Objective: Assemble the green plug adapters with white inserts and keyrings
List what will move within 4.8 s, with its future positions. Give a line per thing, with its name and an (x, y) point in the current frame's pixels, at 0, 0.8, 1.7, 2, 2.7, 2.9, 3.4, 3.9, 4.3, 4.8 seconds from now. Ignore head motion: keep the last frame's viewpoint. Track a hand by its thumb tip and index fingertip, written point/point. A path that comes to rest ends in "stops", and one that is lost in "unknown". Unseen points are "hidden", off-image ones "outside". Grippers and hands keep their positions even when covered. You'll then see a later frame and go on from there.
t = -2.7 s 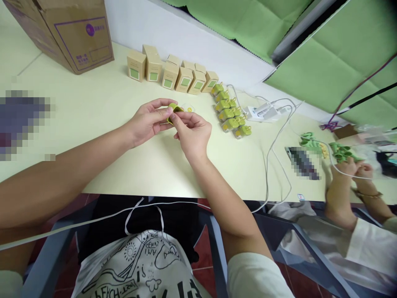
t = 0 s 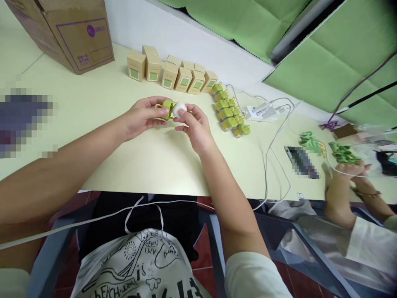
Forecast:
right hand: (174, 104)/(180, 110) (170, 109)/(174, 107) (173, 114)/(170, 104) (172, 116)/(169, 106) (171, 113)/(169, 103) (171, 113)/(169, 99) (171, 115)/(168, 100) (167, 119)/(172, 95) (169, 119)/(168, 104) (169, 121)/(168, 105)

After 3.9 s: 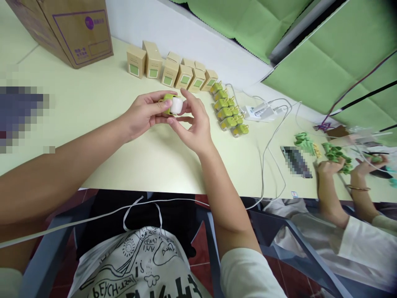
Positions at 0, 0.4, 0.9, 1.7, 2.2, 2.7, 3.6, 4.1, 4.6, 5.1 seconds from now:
green cap with yellow loop: (168, 103) (168, 104) (167, 106) (170, 104) (173, 104) (174, 107) (169, 122) (179, 114) (196, 101) (189, 102)
left hand: (177, 101)/(177, 99) (175, 109)/(177, 99) (175, 108)/(176, 102) (178, 109)/(175, 108) (181, 112)/(175, 105) (177, 100)/(164, 105) (173, 116)/(171, 117) (177, 110)/(174, 106) (174, 120)/(172, 116) (174, 120)/(173, 115)
right hand: (168, 117)/(172, 93) (169, 117)/(168, 102) (169, 119)/(169, 103) (167, 120)/(175, 104) (170, 119)/(177, 104) (170, 118)/(176, 103) (169, 118)/(169, 116) (183, 106)/(183, 110) (202, 95)/(202, 100) (194, 95)/(194, 102)

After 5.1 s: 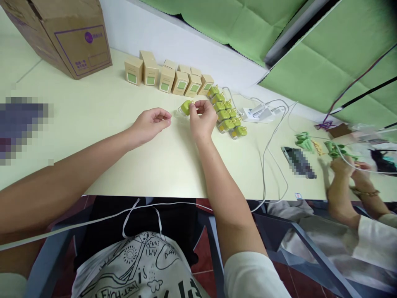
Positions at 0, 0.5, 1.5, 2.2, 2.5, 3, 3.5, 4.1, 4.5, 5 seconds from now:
green cap with yellow loop: (187, 107) (181, 124) (176, 126) (170, 131) (167, 133) (166, 135) (166, 136) (169, 136) (170, 135) (185, 127)
clear plastic cover with yellow sticker: (180, 111) (169, 130) (167, 136) (164, 135) (163, 135) (161, 136) (162, 137) (163, 138) (163, 136) (178, 134)
left hand: (171, 125)/(170, 120) (173, 138)/(174, 118) (167, 146)/(165, 135) (169, 145)/(165, 135) (168, 145)/(165, 135) (169, 146)/(165, 137) (171, 149)/(167, 136) (169, 146)/(165, 135) (169, 145)/(165, 137) (169, 146)/(170, 130)
right hand: (191, 100)/(191, 107) (184, 115)/(189, 116) (178, 119)/(175, 118) (171, 126)/(169, 128) (170, 130)/(166, 132) (169, 131)/(167, 132) (168, 133)/(167, 129) (170, 134)/(167, 129) (171, 133)/(169, 132) (189, 123)/(190, 122)

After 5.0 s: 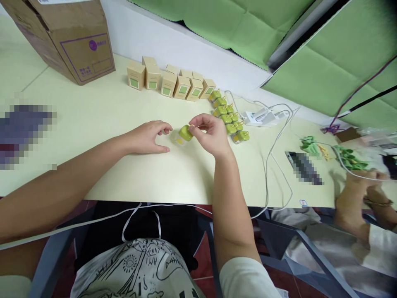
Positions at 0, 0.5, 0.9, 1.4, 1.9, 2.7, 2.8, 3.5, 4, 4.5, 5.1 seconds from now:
green cap with yellow loop: (185, 132) (191, 133) (178, 138) (176, 140) (176, 140) (227, 137) (234, 136) (232, 137) stops
clear plastic cover with yellow sticker: (179, 139) (184, 141) (171, 142) (169, 142) (169, 143) hidden hidden hidden (229, 144) stops
left hand: (170, 151)/(171, 134) (172, 148)/(171, 136) (175, 152)/(173, 142) (175, 152)/(173, 141) (173, 153)/(179, 135) (171, 150)/(175, 130) (171, 150)/(175, 131) (176, 141)/(174, 134) (162, 124)/(145, 128) (157, 124)/(144, 128) (170, 133)/(153, 135)
right hand: (189, 128)/(190, 127) (193, 130)/(196, 128) (180, 133)/(184, 130) (177, 140)/(176, 138) (173, 152)/(171, 138) (225, 144)/(231, 139) (228, 143)/(233, 138) (242, 124)/(231, 116) (186, 136)/(181, 138) (192, 130)/(186, 130) (199, 127)/(195, 128)

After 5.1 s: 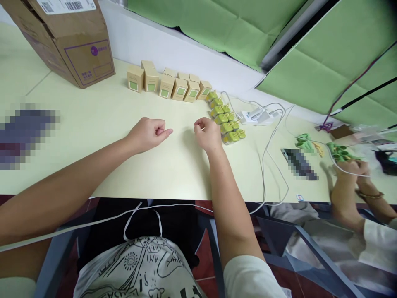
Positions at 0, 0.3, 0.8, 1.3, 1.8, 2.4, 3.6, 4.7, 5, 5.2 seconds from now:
green cap with yellow loop: (228, 137) (228, 137) (226, 135) (177, 126) (196, 123) (177, 123) (179, 135) (182, 129) (191, 121) (193, 120)
white insert: hidden hidden hidden (173, 129) (191, 123) (171, 122) (173, 134) (166, 119) (173, 135) (172, 125)
clear plastic cover with yellow sticker: (226, 142) (212, 139) (189, 136) (166, 132) (160, 127) hidden (152, 116) (152, 116) (152, 116) hidden
left hand: (170, 133)/(153, 135) (166, 131)/(153, 132) (171, 136)/(156, 137) (174, 140)/(172, 125) (163, 133)/(164, 122) (173, 127)/(170, 120) (179, 142)/(175, 135) (171, 126)/(164, 118) (171, 141)/(174, 137) (170, 130)/(172, 126)
right hand: (197, 126)/(193, 127) (236, 128)/(239, 120) (230, 134)/(231, 133) (181, 123)/(181, 123) (194, 121)/(193, 117) (179, 116)/(182, 119) (170, 148)/(173, 131) (175, 136)/(182, 120) (179, 122)/(189, 115) (183, 119)/(192, 112)

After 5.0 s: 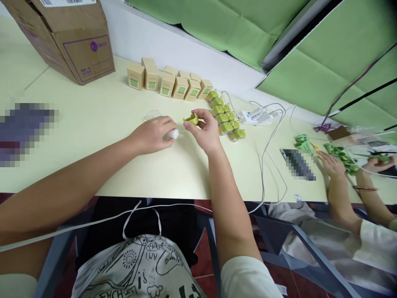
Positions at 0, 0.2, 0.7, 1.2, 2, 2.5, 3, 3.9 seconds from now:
green cap with yellow loop: (192, 120) (194, 118) (191, 120) (186, 121) (185, 119) (178, 122) stops
white insert: (174, 133) (172, 124) (169, 124) (168, 126) (168, 126) hidden hidden hidden
left hand: (171, 140)/(174, 135) (170, 128)/(172, 125) (164, 127)/(170, 125) (167, 132)/(175, 113) (169, 128)/(173, 115) (169, 126)/(172, 126) (169, 126)/(172, 126) (174, 123)/(175, 123)
right hand: (180, 121)/(190, 114) (183, 118)/(192, 111) (179, 120)/(188, 113) (185, 118)/(190, 115) (185, 108)/(188, 120) (174, 113)/(178, 125) (175, 116)/(174, 123) (176, 117)/(172, 122)

